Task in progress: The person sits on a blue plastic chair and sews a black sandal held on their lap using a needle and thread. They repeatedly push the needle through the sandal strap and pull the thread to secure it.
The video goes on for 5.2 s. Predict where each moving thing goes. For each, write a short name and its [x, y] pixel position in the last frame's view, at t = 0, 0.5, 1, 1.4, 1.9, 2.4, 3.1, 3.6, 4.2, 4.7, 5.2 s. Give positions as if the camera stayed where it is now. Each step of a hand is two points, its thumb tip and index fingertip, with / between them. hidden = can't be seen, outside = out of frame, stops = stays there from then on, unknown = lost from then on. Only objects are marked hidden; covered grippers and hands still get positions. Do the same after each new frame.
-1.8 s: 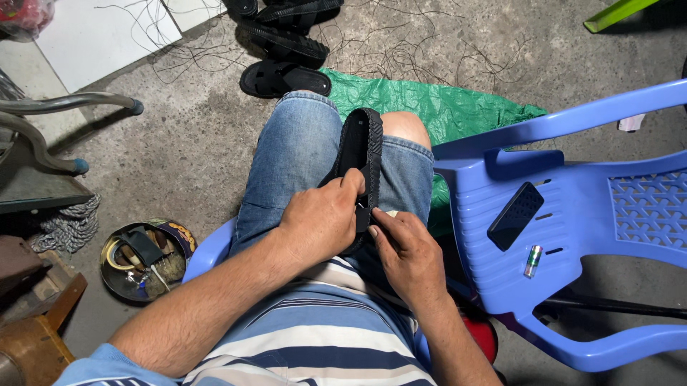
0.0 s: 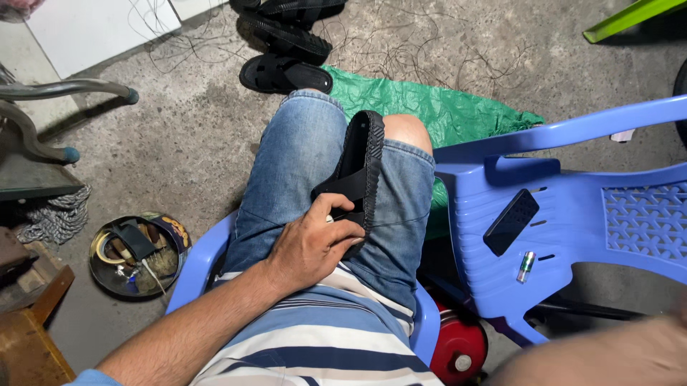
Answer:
black cross-strap sandal: [355, 180] [355, 193] [366, 192] [361, 183] [353, 188] [357, 186] [358, 182] [362, 181] [359, 184] [356, 188] [362, 182]
sewing awl needle: hidden [393, 231] [411, 230] [409, 229] [397, 222] [386, 215] [388, 214] [386, 216] stops
left hand: [355, 241]/[361, 235] [318, 234]/[312, 234] [356, 242]/[350, 208] [330, 205]/[355, 198] [316, 211]/[308, 192] [360, 241]/[347, 219] [368, 233]/[361, 205] [375, 231]/[368, 205] [361, 232]/[360, 208] [312, 235]/[316, 236] [351, 207]/[355, 197]

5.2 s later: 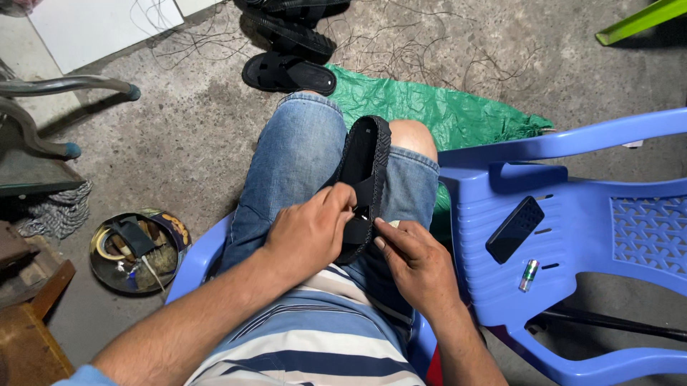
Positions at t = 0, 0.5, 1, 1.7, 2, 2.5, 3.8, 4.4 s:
black cross-strap sandal: [362, 187] [364, 186] [362, 187] [354, 185] [342, 181] [353, 202] [368, 197] [367, 206]
sewing awl needle: [380, 222] [383, 223] [392, 228] [424, 253] [391, 255] hidden [419, 244] [438, 225]
left hand: [349, 211]/[354, 201] [347, 214]/[356, 207] [338, 221]/[379, 215] [358, 226]/[366, 221] [338, 229]/[349, 226] [341, 252]/[350, 251] [355, 233]/[363, 215] [330, 233]/[341, 236]
right hand: [378, 237]/[376, 218] [380, 237]/[379, 215] [397, 257]/[381, 230] [385, 254]/[395, 208] [358, 240]/[359, 257] [426, 238]/[429, 259] [390, 235]/[390, 240] [421, 224]/[409, 203]

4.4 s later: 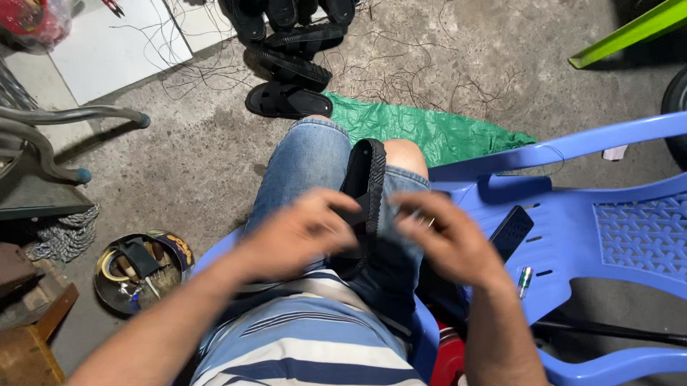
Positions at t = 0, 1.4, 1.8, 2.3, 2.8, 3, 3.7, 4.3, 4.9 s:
black cross-strap sandal: [361, 206] [357, 198] [354, 193] [359, 201] [361, 200] [362, 199] [360, 202] stops
sewing awl needle: [425, 221] [384, 226] [381, 223] [382, 228] [381, 228] [381, 227] [412, 245] [394, 237] [644, 241]
thin black thread: hidden hidden hidden hidden hidden hidden hidden [357, 234] [375, 226]
left hand: [329, 232]/[338, 234] [363, 241]/[364, 238] [363, 239]/[364, 236] [340, 249]/[339, 248] [355, 229]/[356, 214] [352, 225]/[358, 211] [357, 224]/[374, 208] [351, 251]/[357, 215] [320, 224]/[318, 226]
right hand: [410, 221]/[399, 203] [394, 241]/[379, 236] [387, 237]/[376, 230] [386, 241]/[371, 231] [383, 243]/[374, 228] [382, 241]/[373, 227] [414, 259]/[404, 222] [376, 239]/[368, 232] [619, 219]/[629, 214]

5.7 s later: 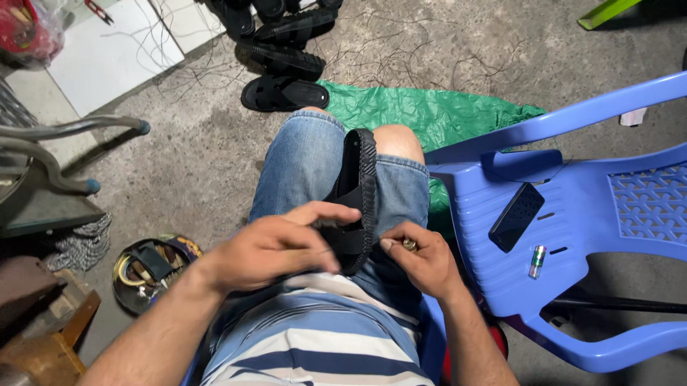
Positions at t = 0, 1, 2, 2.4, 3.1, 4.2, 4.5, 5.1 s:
sewing awl needle: [407, 243] [395, 239] [380, 212] [374, 215] [377, 214] [376, 218] [375, 218] [388, 225]
left hand: [319, 259]/[331, 268] [354, 248]/[364, 230] [353, 235]/[353, 227] [359, 234]/[361, 230] [347, 245]/[352, 240] [345, 222]/[348, 208] [344, 228]/[348, 213] [356, 226]/[377, 209]
right hand: [386, 245]/[381, 240] [371, 247]/[374, 250] [393, 228]/[369, 220] [388, 233]/[373, 224] [381, 230]/[368, 223] [384, 236]/[367, 221] [386, 238]/[369, 222] [393, 251]/[368, 226]

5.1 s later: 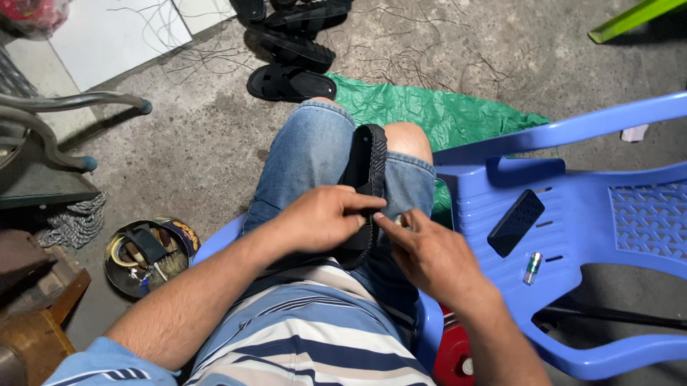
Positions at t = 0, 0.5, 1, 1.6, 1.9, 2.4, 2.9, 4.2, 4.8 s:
sewing awl needle: [394, 220] [411, 220] [422, 238] [415, 229] [424, 225] [404, 227] [370, 231] [410, 218] [399, 225]
thin black thread: hidden [349, 218] [351, 220] [389, 225] [398, 221] [382, 219] [342, 230] [354, 220] [354, 220]
left hand: [362, 218]/[383, 203] [338, 227]/[340, 207] [331, 243]/[336, 221] [388, 236]/[386, 215] [386, 224]/[386, 219] [375, 216]/[380, 209] [334, 251]/[334, 219] [352, 237]/[343, 211] [368, 237]/[372, 222]
right hand: [396, 245]/[374, 220] [391, 223]/[390, 216] [398, 246]/[403, 249] [402, 234]/[411, 245] [414, 231]/[424, 241] [384, 235]/[389, 219] [366, 235]/[356, 226] [391, 220]/[384, 214] [378, 233]/[378, 221]

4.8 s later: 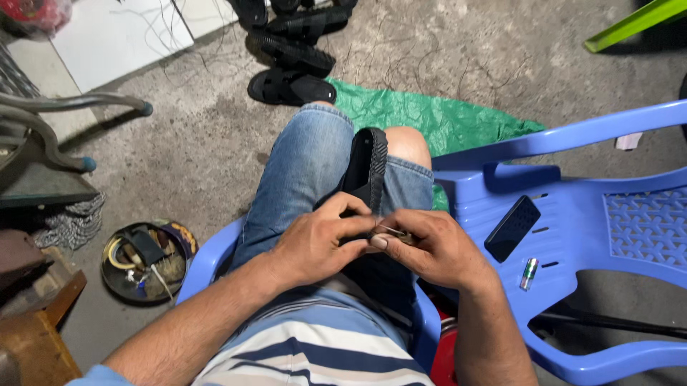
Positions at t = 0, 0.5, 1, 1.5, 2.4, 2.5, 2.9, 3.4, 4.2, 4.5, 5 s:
black cross-strap sandal: [364, 191] [354, 204] [360, 200] [359, 196] [362, 197] [362, 198] [362, 196] [361, 199] [361, 197] [354, 201] [364, 196]
sewing awl needle: [398, 233] [391, 221] [387, 214] [380, 215] [382, 214] [381, 214] [378, 211] [425, 212] [541, 182] [588, 170] [403, 214]
thin black thread: [353, 228] [353, 227] hidden hidden hidden hidden hidden hidden hidden [352, 219] [337, 231]
left hand: [367, 244]/[372, 230] [178, 191]/[173, 188] [356, 230]/[350, 218] [364, 233]/[365, 229] [363, 232]/[372, 226] [354, 229]/[362, 218] [348, 224]/[342, 211] [361, 213]/[376, 198] [342, 224]/[342, 209] [328, 227]/[325, 232] [317, 258]/[329, 268]
right hand: [378, 240]/[378, 229] [409, 236]/[393, 219] [401, 227]/[377, 217] [391, 234]/[382, 227] [384, 228]/[376, 221] [386, 227]/[379, 221] [385, 225]/[376, 219] [440, 247]/[413, 212] [362, 220]/[358, 209] [606, 120]/[620, 124] [387, 218]/[386, 212]

